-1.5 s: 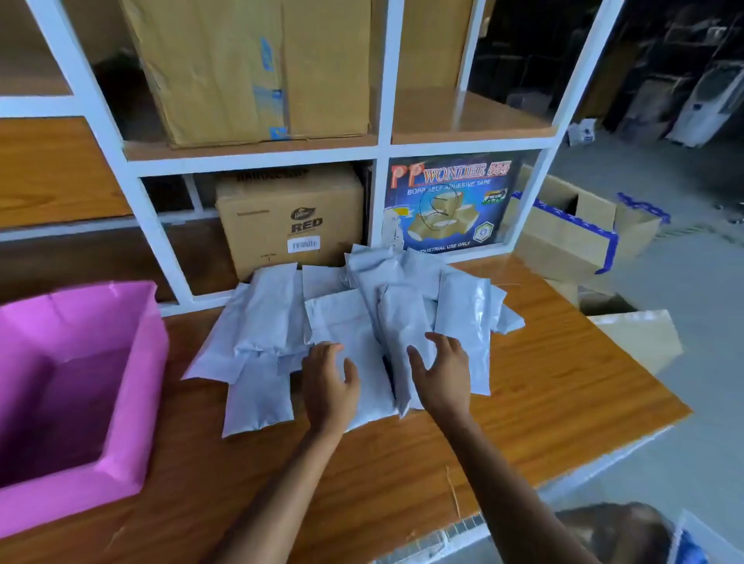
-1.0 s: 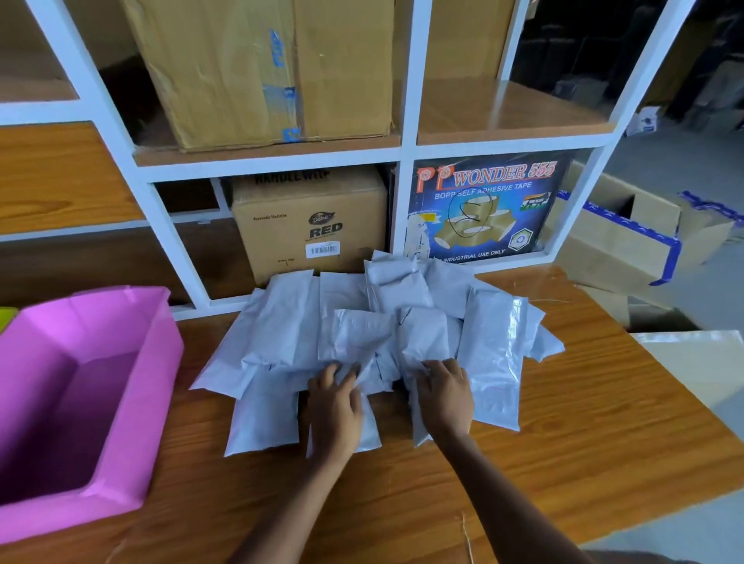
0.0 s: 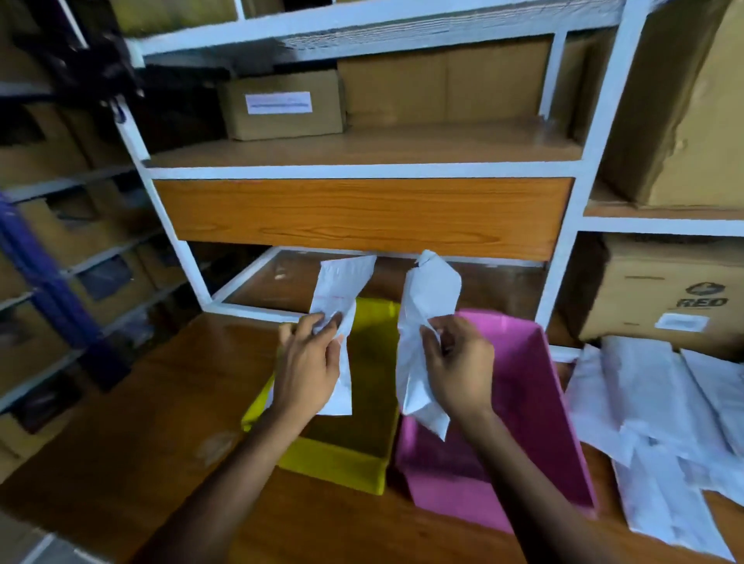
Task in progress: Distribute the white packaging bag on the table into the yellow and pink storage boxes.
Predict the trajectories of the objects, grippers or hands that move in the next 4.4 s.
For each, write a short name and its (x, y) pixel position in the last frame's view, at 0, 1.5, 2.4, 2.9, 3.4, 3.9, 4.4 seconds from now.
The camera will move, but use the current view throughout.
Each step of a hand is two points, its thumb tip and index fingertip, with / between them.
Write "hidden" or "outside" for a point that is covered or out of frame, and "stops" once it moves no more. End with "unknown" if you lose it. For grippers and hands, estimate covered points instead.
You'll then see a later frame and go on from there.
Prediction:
white packaging bag: (331, 331) (330, 395) (344, 390) stops
white packaging bag: (421, 337) (368, 416) (374, 375) stops
white packaging bag: (718, 395) (718, 395) (718, 395) (718, 395) (720, 413) outside (603, 402)
left hand: (335, 339)/(337, 321) (323, 377)/(343, 348) outside outside outside outside (655, 435)/(618, 374)
right hand: (428, 330)/(430, 334) (355, 382)/(362, 352) outside outside outside outside outside

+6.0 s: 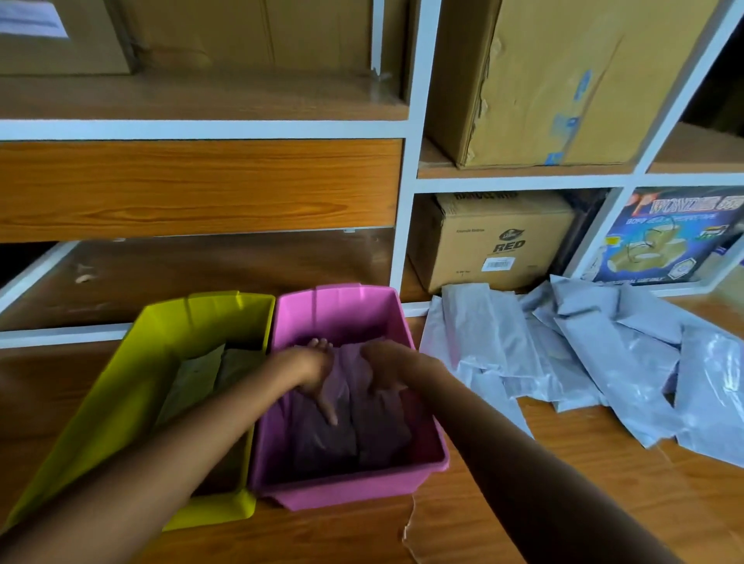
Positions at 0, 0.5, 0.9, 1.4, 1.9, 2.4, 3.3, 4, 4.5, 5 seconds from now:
white packaging bag: (378, 407) (370, 389) stops
white packaging bag: (471, 326) (471, 326) (479, 325) (456, 321) (454, 294) (262, 308) (163, 403) (177, 414) (184, 391) (184, 391)
white packaging bag: (616, 374) (616, 374) (616, 374) (625, 363) (605, 324) (379, 327) (225, 409) (230, 403) (230, 368) (230, 368)
left hand: (341, 403)/(318, 342) (516, 358)/(497, 310) (531, 326)/(523, 310) (487, 335)/(483, 337) (487, 307)/(472, 278) (263, 321)/(261, 286) (178, 425)/(194, 358) (194, 428)/(205, 369) (206, 348)/(187, 290) (646, 478)/(600, 372)
right hand: (365, 385)/(365, 366) (577, 375)/(586, 334) (632, 357)/(635, 335) (610, 372)/(609, 373) (599, 328)/(596, 313) (370, 323)/(369, 305) (216, 413)/(219, 389) (236, 414)/(237, 403) (255, 352)/(260, 298) (706, 487)/outside

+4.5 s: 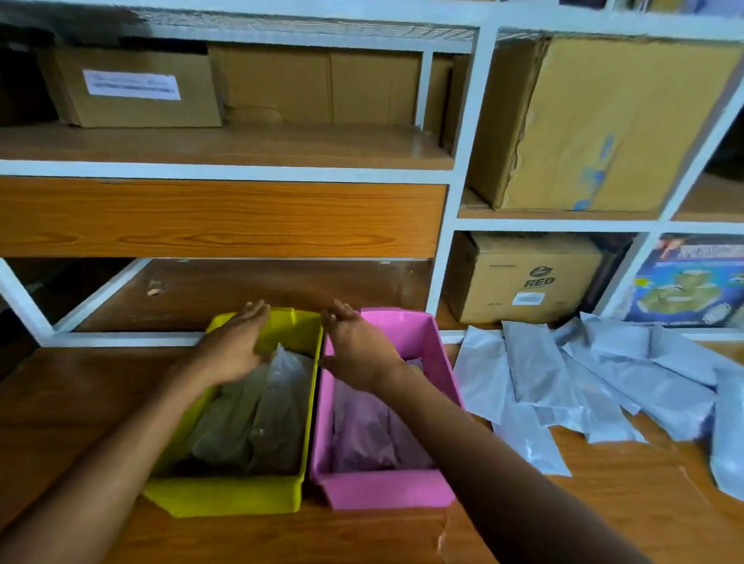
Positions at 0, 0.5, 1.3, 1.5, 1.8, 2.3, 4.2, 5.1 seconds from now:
white packaging bag: (482, 370) (482, 370) (482, 370) (482, 370) (486, 365) (508, 332) (362, 421) (358, 417)
white packaging bag: (537, 364) (537, 364) (537, 364) (537, 364) (537, 358) (559, 349) (413, 420) (409, 408)
left hand: (274, 352)/(262, 303) (669, 471)/(626, 379) (589, 426)/(568, 396) (532, 385)/(521, 363) (510, 378)/(487, 367) (525, 342)/(514, 324) (358, 421)/(354, 394) (562, 404)/(551, 381)
right hand: (320, 356)/(325, 312) (723, 482)/outside (703, 448)/(703, 419) (623, 398)/(621, 377) (546, 356)/(553, 357) (584, 350)/(574, 349) (411, 408)/(406, 385) (600, 409)/(604, 387)

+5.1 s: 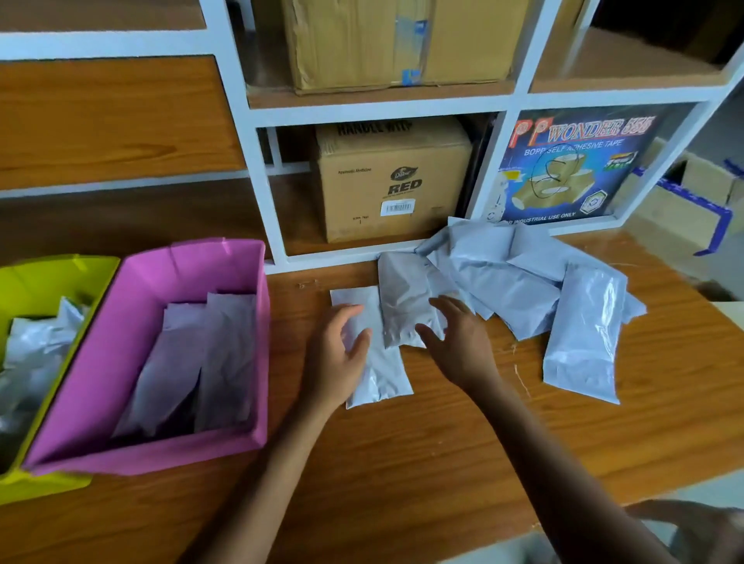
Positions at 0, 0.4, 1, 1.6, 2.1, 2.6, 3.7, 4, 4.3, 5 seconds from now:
white packaging bag: (372, 347) (366, 335) (282, 292) outside (5, 400) outside hidden hidden hidden outside
white packaging bag: (407, 297) (412, 290) (381, 291) outside (34, 355) (54, 352) hidden hidden hidden (51, 339)
white packaging bag: (448, 293) (448, 293) (448, 293) (448, 293) (448, 293) (448, 293) (448, 293) (454, 311) (448, 305) (268, 311)
white packaging bag: (586, 331) (586, 331) (586, 331) (586, 331) (586, 331) (586, 331) (586, 331) (580, 335) (565, 344) (398, 339)
left hand: (369, 330)/(363, 306) (388, 321)/(363, 312) (279, 291)/(277, 257) outside outside/(11, 379) (6, 396)/(27, 354) (461, 306)/(452, 284) (460, 302)/(454, 283) (447, 312)/(453, 291) (260, 307)/(281, 293)
right hand: (418, 328)/(431, 302) (398, 294)/(410, 300) (379, 299)/(384, 317) outside/(7, 320) (29, 375)/(49, 327) (42, 371)/(61, 352) (561, 314)/(575, 301) (573, 326)/(591, 320) (574, 332)/(576, 327) (407, 334)/(409, 321)

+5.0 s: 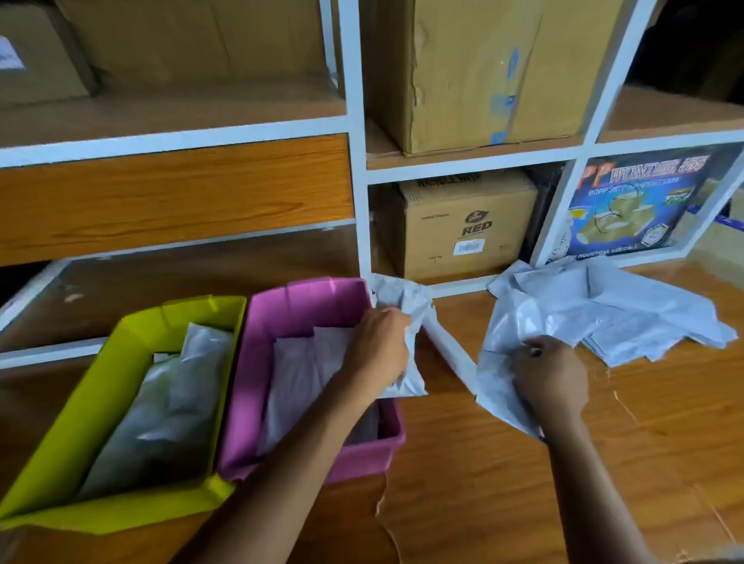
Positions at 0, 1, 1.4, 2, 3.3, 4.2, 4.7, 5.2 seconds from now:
white packaging bag: (399, 335) (316, 374) (286, 388) (280, 378) stops
white packaging bag: (511, 361) (386, 377) (344, 382) (338, 378) stops
white packaging bag: (451, 351) (429, 363) (429, 363) (439, 362) (454, 315) (132, 381) (139, 413) (133, 418)
white packaging bag: (552, 287) (552, 287) (552, 287) (552, 287) (529, 324) (172, 360) (200, 400) (197, 396)

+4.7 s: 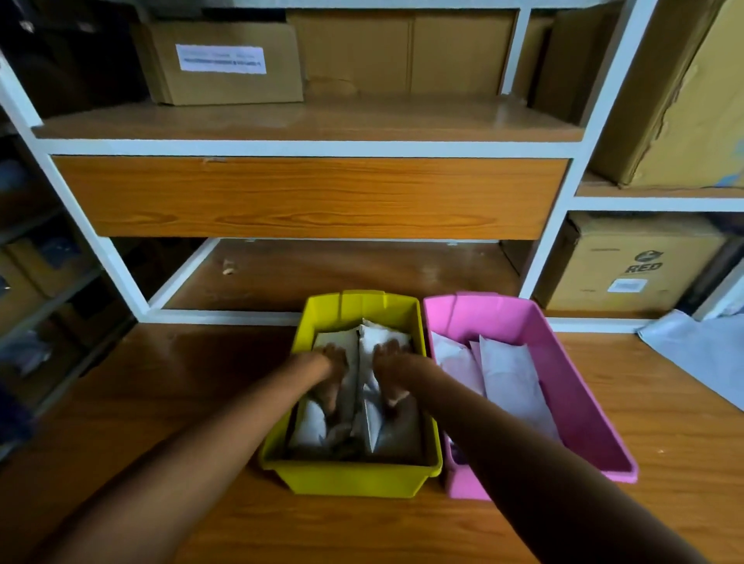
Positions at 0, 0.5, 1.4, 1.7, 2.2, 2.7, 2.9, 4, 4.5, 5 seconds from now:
white packaging bag: (387, 390) (385, 385) hidden hidden hidden hidden (390, 370) stops
white packaging bag: (697, 349) (697, 349) (697, 349) (697, 349) (717, 362) outside (737, 354) (467, 401) (470, 400) (554, 392)
white packaging bag: outside outside outside outside outside outside outside (525, 396) (523, 395) (602, 392)
left hand: (333, 408)/(337, 360) (335, 407)/(336, 339) outside/(740, 338) outside (722, 364)/(705, 352) outside (712, 343)/(721, 309) (478, 406)/(469, 362) (480, 395)/(469, 381) outside/(734, 325)
right hand: (382, 398)/(383, 349) (389, 384)/(390, 361) outside outside outside outside outside (512, 416)/(510, 351) (511, 416)/(511, 346) outside

